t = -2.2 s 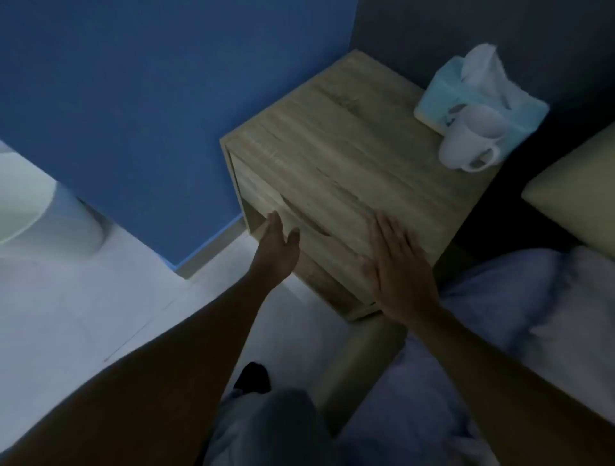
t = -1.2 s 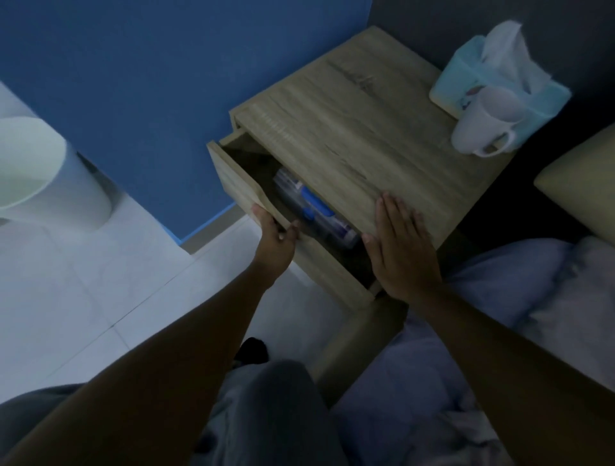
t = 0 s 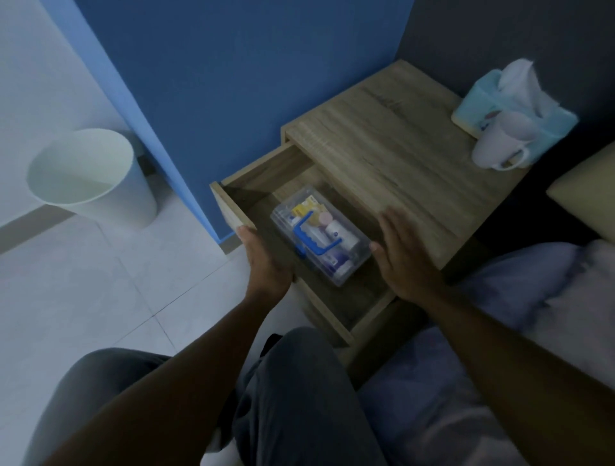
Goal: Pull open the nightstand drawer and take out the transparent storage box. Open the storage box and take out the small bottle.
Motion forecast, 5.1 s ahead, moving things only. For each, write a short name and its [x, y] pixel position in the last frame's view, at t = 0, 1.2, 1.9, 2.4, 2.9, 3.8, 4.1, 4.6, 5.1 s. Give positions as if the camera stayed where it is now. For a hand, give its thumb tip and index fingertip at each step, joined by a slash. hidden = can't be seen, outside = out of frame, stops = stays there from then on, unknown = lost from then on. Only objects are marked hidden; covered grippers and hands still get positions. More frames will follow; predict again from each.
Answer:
wooden nightstand drawer: [300, 250] [325, 253] stops
transparent storage box with blue handle: [320, 234] [318, 191] [344, 122] [346, 118] [344, 110] [347, 112] [347, 120] [345, 117] [344, 109]
pink bottle cap: [325, 218] [325, 218] [325, 218] [325, 218] [325, 218] [325, 218] [325, 218] [325, 218] [341, 90]
left hand: [300, 253]/[251, 217] [292, 156]/[269, 143] [310, 82]/[294, 93] [309, 86]/[287, 94] [325, 118]/[320, 129] [315, 126]/[306, 90] [314, 142]/[318, 96] [309, 140]/[319, 96] [311, 138]/[317, 97]
right hand: [374, 242]/[382, 215] [361, 209]/[369, 205] [384, 125]/[391, 129] [384, 111]/[413, 94] [351, 147]/[399, 99] [414, 65]/[435, 43] [419, 113]/[433, 96] [425, 91]/[432, 84] [346, 96]/[348, 87]

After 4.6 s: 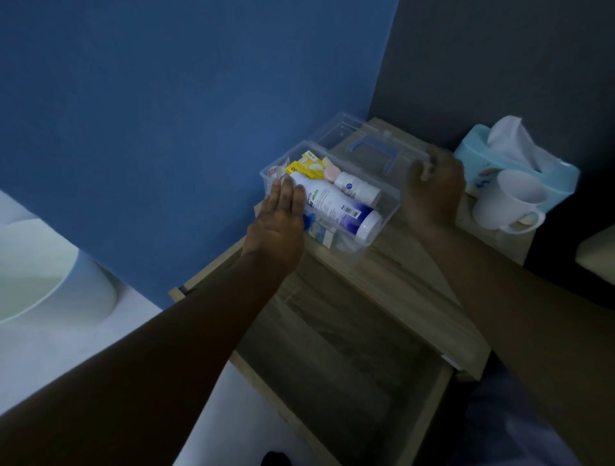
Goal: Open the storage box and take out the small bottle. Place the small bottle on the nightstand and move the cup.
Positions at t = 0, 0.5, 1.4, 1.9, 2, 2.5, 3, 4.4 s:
small clear bottle: hidden hidden [368, 184] [384, 227] [381, 240] [396, 247] hidden [427, 247]
pink bottle cap: [332, 172] [326, 171] [374, 174] [402, 223] [403, 241] [432, 248] [442, 264] [475, 274]
left hand: [291, 226]/[297, 176] [292, 223]/[295, 176] [328, 173]/[339, 164] [369, 214]/[411, 224] [367, 225]/[406, 230] [385, 233]/[418, 247] [421, 247]/[440, 254] [441, 247]/[432, 238]
right hand: [421, 162]/[425, 153] [328, 170]/[328, 158] [369, 182]/[364, 163] [411, 244]/[383, 200] [422, 252]/[388, 204] [426, 268]/[408, 198] [432, 259]/[432, 244] [467, 280]/[473, 263]

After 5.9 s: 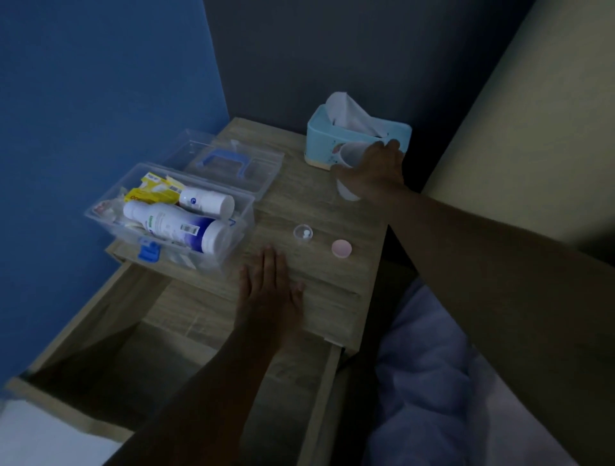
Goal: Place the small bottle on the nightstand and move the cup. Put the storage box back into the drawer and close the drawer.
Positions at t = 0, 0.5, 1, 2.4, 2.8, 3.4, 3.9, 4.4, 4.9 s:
transparent storage box with blue handle: [173, 218] [173, 218] [173, 218] [178, 219] [161, 222] [165, 214] [163, 215] [158, 216] [155, 215]
white mug: [353, 169] [340, 184] [332, 201] stops
left hand: [299, 281]/[279, 248] [300, 281]/[279, 249] [300, 281]/[278, 249] [151, 266]/[119, 220] [143, 273]/[107, 229] [168, 259]/[143, 244] [146, 241]/[128, 230] unknown
right hand: [333, 168]/[374, 146] [318, 188]/[350, 160] [313, 207]/[343, 176] [260, 131]/[256, 147] [199, 188]/[216, 168] [176, 238]/[186, 219] [186, 238]/[191, 218] [186, 241]/[189, 222] [183, 242]/[188, 222]

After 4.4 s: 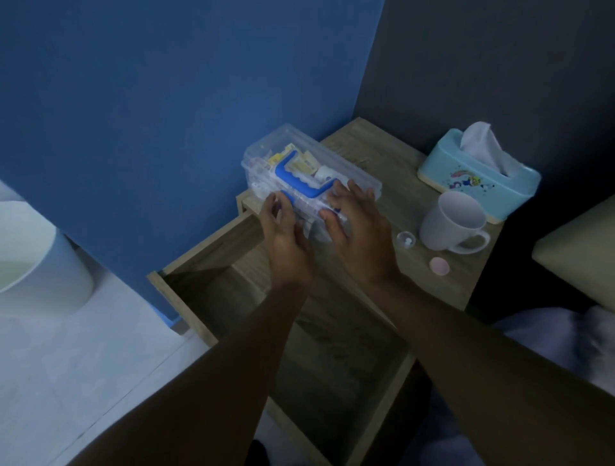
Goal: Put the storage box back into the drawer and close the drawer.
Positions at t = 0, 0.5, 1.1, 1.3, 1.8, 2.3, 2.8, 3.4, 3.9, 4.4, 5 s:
wooden nightstand drawer: [307, 346] [307, 346] [307, 346] [307, 346] [307, 346] [307, 346] [307, 346] [307, 346] [273, 350] [295, 315] [310, 293]
transparent storage box with blue handle: [309, 183] [310, 181] [311, 184] [309, 194] [287, 268] [290, 316] [289, 321] [288, 328] [288, 328] [288, 328] hidden
right hand: [327, 211]/[330, 196] [326, 211]/[330, 196] [358, 173]/[376, 184] [360, 181]/[381, 191] [364, 264]/[374, 261] [348, 329]/[359, 318] [344, 333]/[359, 317] [366, 331]/[358, 302] [408, 338]/[410, 304] [412, 338]/[409, 305] [395, 333]/[409, 304]

